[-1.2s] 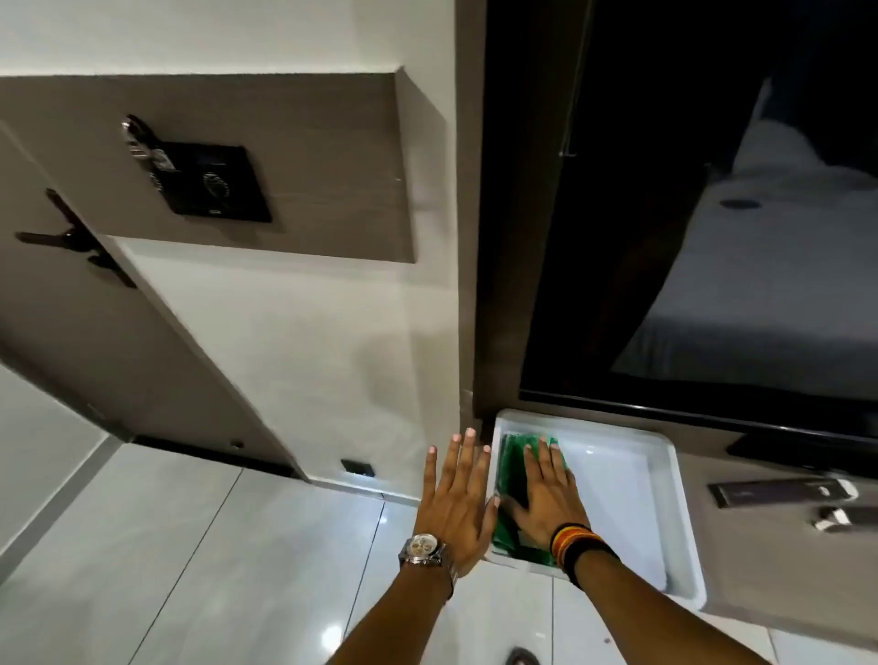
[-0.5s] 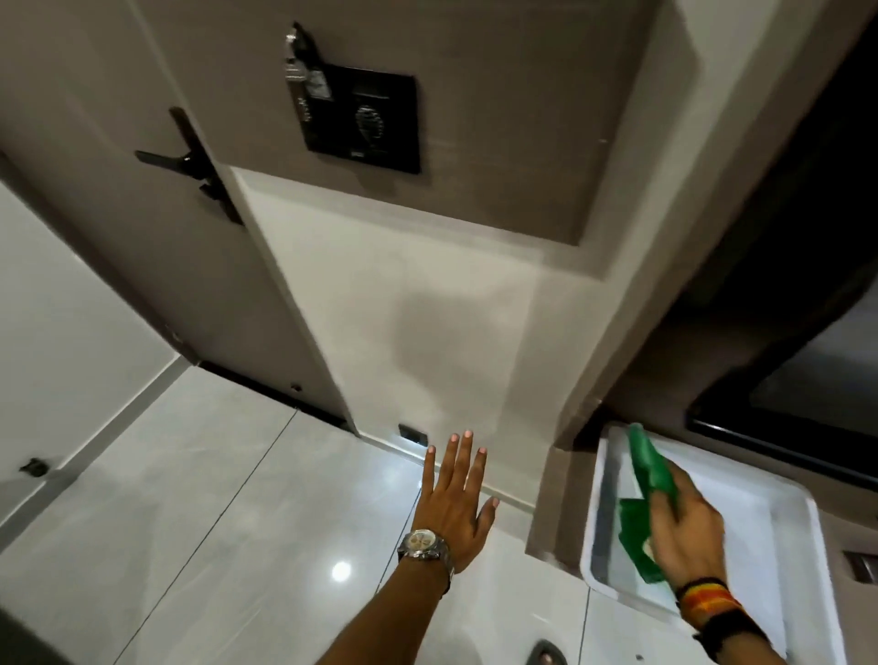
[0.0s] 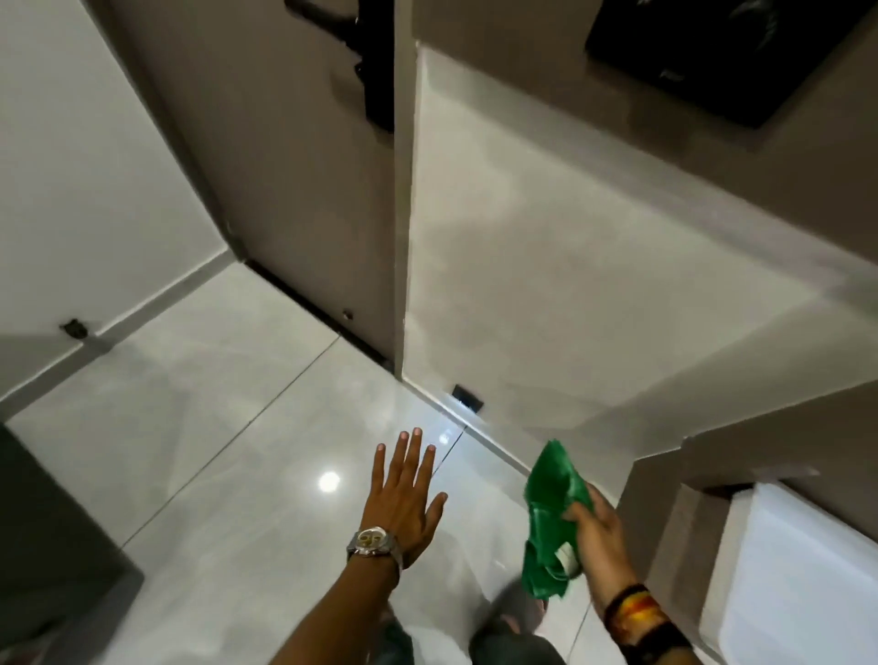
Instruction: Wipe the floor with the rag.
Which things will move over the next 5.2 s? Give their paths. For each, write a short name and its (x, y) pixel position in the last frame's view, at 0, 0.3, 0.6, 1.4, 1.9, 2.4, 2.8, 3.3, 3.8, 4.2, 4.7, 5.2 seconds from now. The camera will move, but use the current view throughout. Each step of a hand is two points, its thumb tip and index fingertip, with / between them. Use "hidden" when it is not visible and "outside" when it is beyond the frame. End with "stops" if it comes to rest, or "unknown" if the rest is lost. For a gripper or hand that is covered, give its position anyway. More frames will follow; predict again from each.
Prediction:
green rag: (553, 521) (497, 530) (479, 497) (481, 465) (442, 452) (435, 429) (421, 417) (441, 433) (433, 429) (469, 454) (391, 403) (421, 419)
left hand: (444, 497)/(431, 458) (419, 527)/(403, 498) (412, 506)/(396, 482) (397, 448)/(381, 430) stops
right hand: (570, 520)/(557, 487) (501, 483)/(497, 504) (479, 484)/(482, 474) (472, 466)/(471, 448) (433, 457)/(430, 439) (428, 431)/(427, 415) (410, 420)/(411, 403) (432, 435)/(430, 419) (424, 434)/(422, 418) (460, 457)/(458, 441) (384, 404)/(378, 391) (413, 426)/(412, 407)

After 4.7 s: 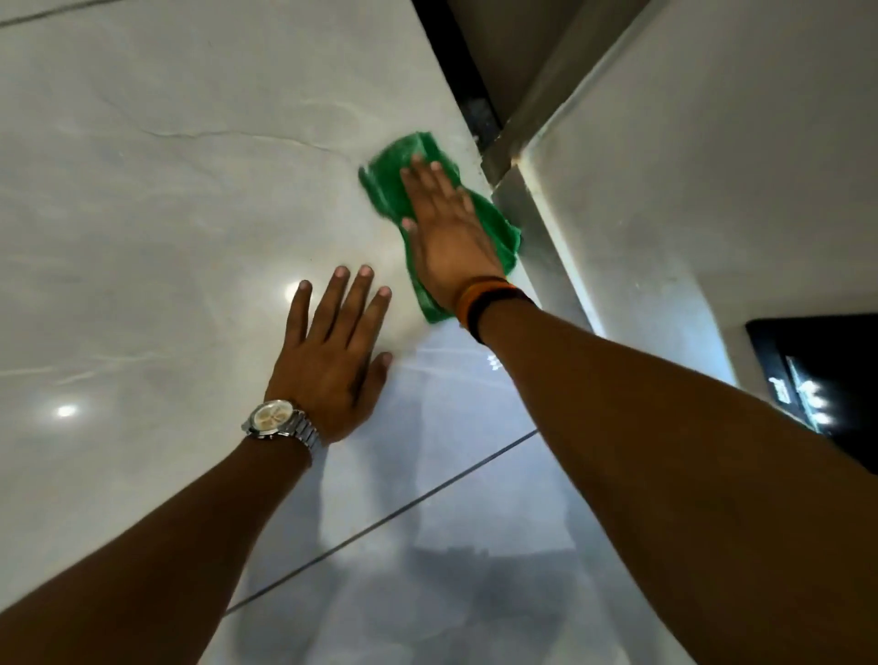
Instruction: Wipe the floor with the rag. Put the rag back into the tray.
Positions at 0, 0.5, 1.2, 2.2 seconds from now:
green rag: (439, 224) (498, 313) outside hidden
left hand: (382, 345)/(377, 282) (382, 355)/(380, 289) outside unknown
right hand: (419, 217)/(420, 166) (470, 321)/(490, 266) outside unknown

